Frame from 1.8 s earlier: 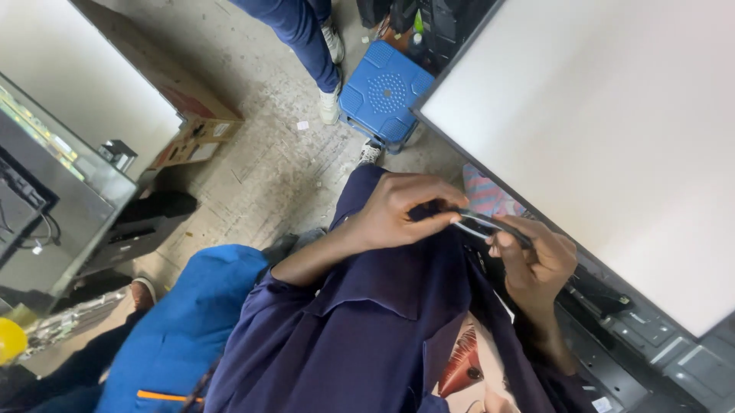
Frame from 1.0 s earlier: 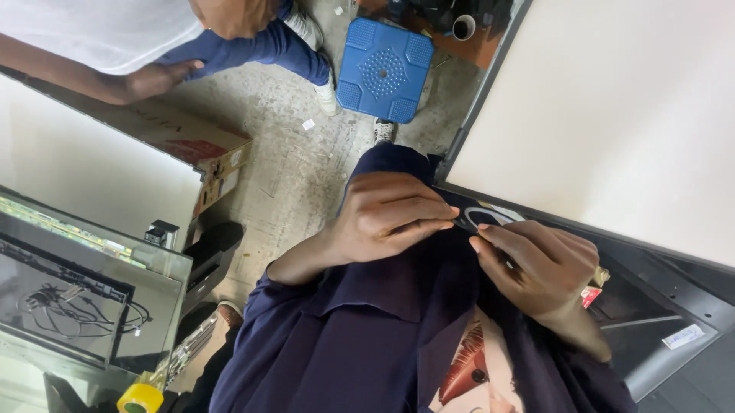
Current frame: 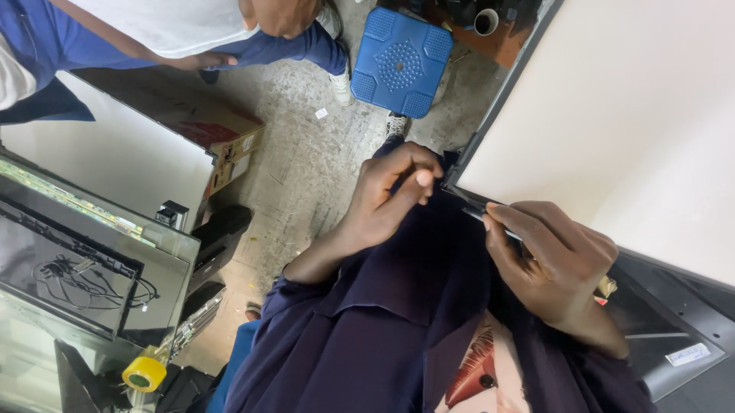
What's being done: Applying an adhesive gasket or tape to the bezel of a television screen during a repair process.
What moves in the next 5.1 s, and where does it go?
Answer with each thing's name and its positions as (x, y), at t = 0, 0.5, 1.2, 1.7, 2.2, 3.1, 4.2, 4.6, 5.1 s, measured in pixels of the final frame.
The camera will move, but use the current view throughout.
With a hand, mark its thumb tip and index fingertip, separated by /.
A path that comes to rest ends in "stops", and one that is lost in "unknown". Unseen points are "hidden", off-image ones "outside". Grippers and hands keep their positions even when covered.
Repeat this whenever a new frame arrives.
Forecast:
thin black tape roll: (503, 228) (498, 227) (498, 227) (499, 226) (502, 226) (568, 245) (579, 243) (572, 239) (567, 240)
left hand: (429, 171)/(437, 176) (437, 175)/(432, 192) (436, 171)/(431, 191) (437, 170)/(432, 190) (455, 177)/(423, 192) (449, 175)/(425, 187) (450, 173)/(428, 186) (451, 186)/(433, 183) (485, 187)/(490, 210)
right hand: (490, 208)/(492, 209) (486, 200)/(486, 203) (484, 197)/(484, 199) (486, 197)/(485, 199) (484, 197)/(484, 201) (548, 229)/(516, 224) (589, 240)/(524, 208) (560, 239)/(521, 208) (535, 243)/(513, 204)

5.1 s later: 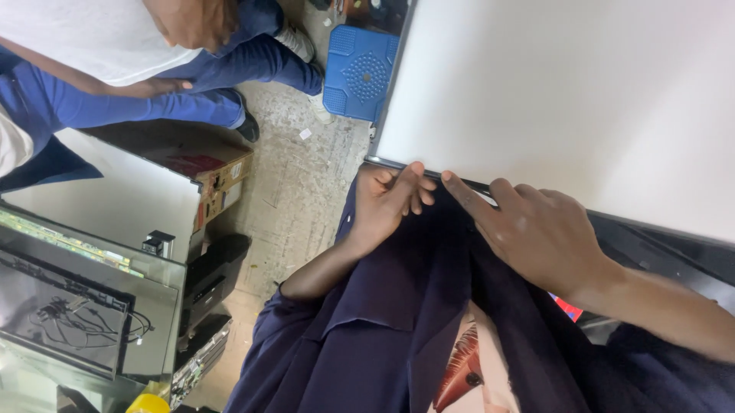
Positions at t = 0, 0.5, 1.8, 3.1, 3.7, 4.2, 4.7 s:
thin black tape roll: (505, 204) (595, 237) (618, 234) (574, 225) hidden hidden hidden
left hand: (419, 163)/(433, 187) (381, 136)/(399, 157) (373, 129)/(374, 167) (466, 162)/(445, 169) (458, 212)/(451, 200) unknown
right hand: (479, 212)/(449, 177) (600, 233)/(543, 208) (594, 234)/(563, 200) (586, 239)/(540, 202) (493, 234)/(464, 212) (377, 234)/(394, 246) (411, 218)/(422, 230)

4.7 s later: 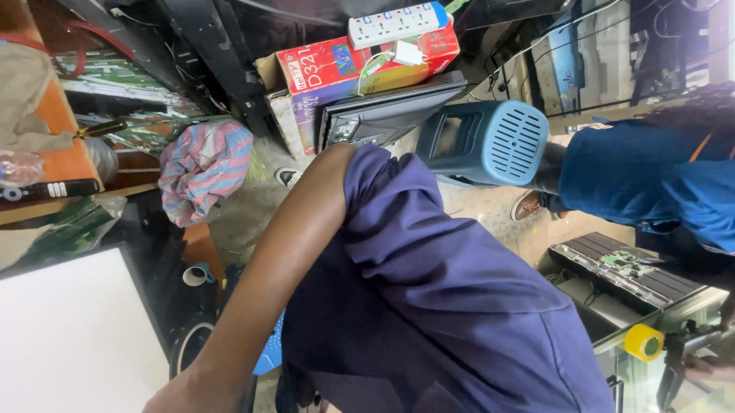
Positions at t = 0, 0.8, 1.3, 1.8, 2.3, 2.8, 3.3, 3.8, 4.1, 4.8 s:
thin black tape roll: hidden (445, 197) (445, 180) (449, 180) (454, 178) (450, 175) (435, 168) (448, 172) (456, 174) (476, 180)
right hand: (250, 284)/(262, 287) (490, 171)/(397, 197) (493, 153)/(394, 179) (502, 152)/(399, 179) (505, 156)/(404, 179) (497, 160)/(399, 181) (460, 170)/(382, 180) (447, 169)/(376, 176) (425, 192)/(379, 189) (522, 165)/(424, 193)

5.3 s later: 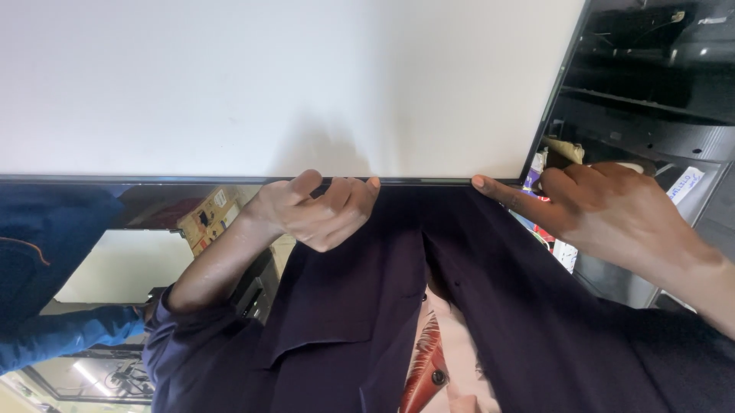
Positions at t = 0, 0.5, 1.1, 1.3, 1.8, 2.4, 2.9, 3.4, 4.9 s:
thin black tape roll: (580, 179) (580, 179) (567, 178) (573, 176) (607, 187) (621, 183) (628, 185) (619, 180) (629, 204)
left hand: (373, 181)/(360, 186) (373, 182)/(362, 187) (409, 202)/(413, 188) (440, 203)/(445, 186) (458, 194)/(461, 186) (458, 195)/(462, 187) (461, 187)/(461, 187) (460, 189)/(463, 185) (477, 183)/(505, 179)
right hand: (604, 178)/(486, 179) (594, 175)/(484, 179) (581, 176)/(479, 179) (571, 177)/(476, 179) (601, 183)/(509, 186) (620, 181)/(516, 184) (642, 183)/(519, 187) (614, 180)/(516, 182) (631, 220)/(566, 224)

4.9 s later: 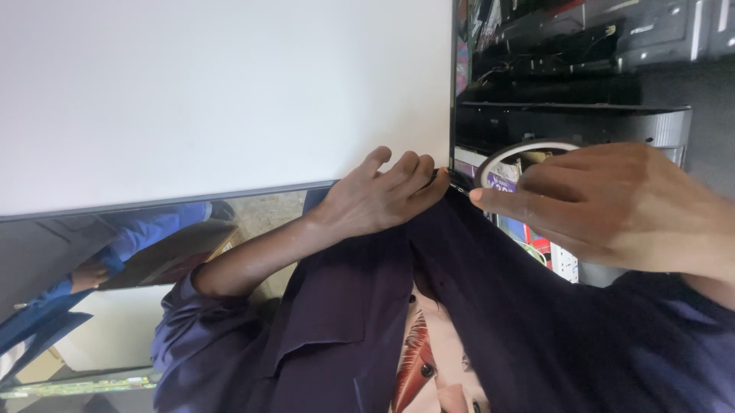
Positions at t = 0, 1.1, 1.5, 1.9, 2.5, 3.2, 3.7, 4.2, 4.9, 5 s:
thin black tape roll: (535, 170) (466, 171) (460, 181) (460, 180) (461, 156) (452, 158) (451, 162) stops
black and yellow scissors: hidden outside outside (617, 88) (467, 246) (462, 229) (457, 223) stops
left hand: (419, 179)/(441, 171) (432, 183)/(417, 175) (427, 187)/(417, 181) (424, 196)/(413, 192) (423, 175)/(418, 172) (416, 184)/(404, 176) (415, 186)/(400, 182) (413, 187)/(398, 186) stops
right hand: (548, 188)/(482, 194) outside outside (605, 86)/(617, 80) (461, 275)/(477, 245) (465, 255)/(480, 224) (457, 249)/(478, 220) (455, 248)/(476, 218) (452, 247)/(474, 238) (454, 246)/(474, 240)

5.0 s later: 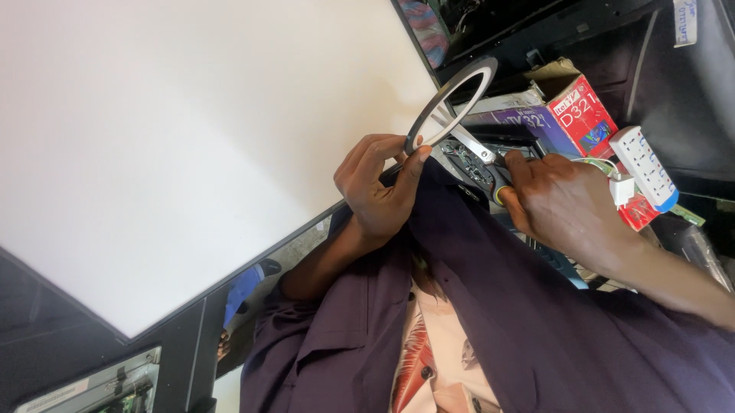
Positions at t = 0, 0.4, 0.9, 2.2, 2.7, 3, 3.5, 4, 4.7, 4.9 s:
thin black tape roll: (451, 106) (436, 111) (430, 121) (435, 165) (388, 144) (407, 177) (376, 200) (396, 167) (412, 144) (415, 146)
black and yellow scissors: (494, 162) (527, 141) (456, 76) outside outside stops
left hand: (426, 144)/(415, 150) (410, 150)/(399, 154) (411, 159)/(398, 157) (408, 196)/(398, 185) (370, 173)/(362, 168) (379, 191)/(369, 182) (345, 206)/(337, 202) (355, 212)/(340, 208) (358, 207)/(344, 206) (362, 202)/(347, 200)
right hand: (507, 185)/(524, 169) (533, 171)/(534, 142) (460, 123)/(468, 99) outside outside (393, 209)/(370, 193) (389, 206)/(372, 184) (444, 120)/(419, 110) (466, 72)/(445, 77) (466, 78)/(443, 83)

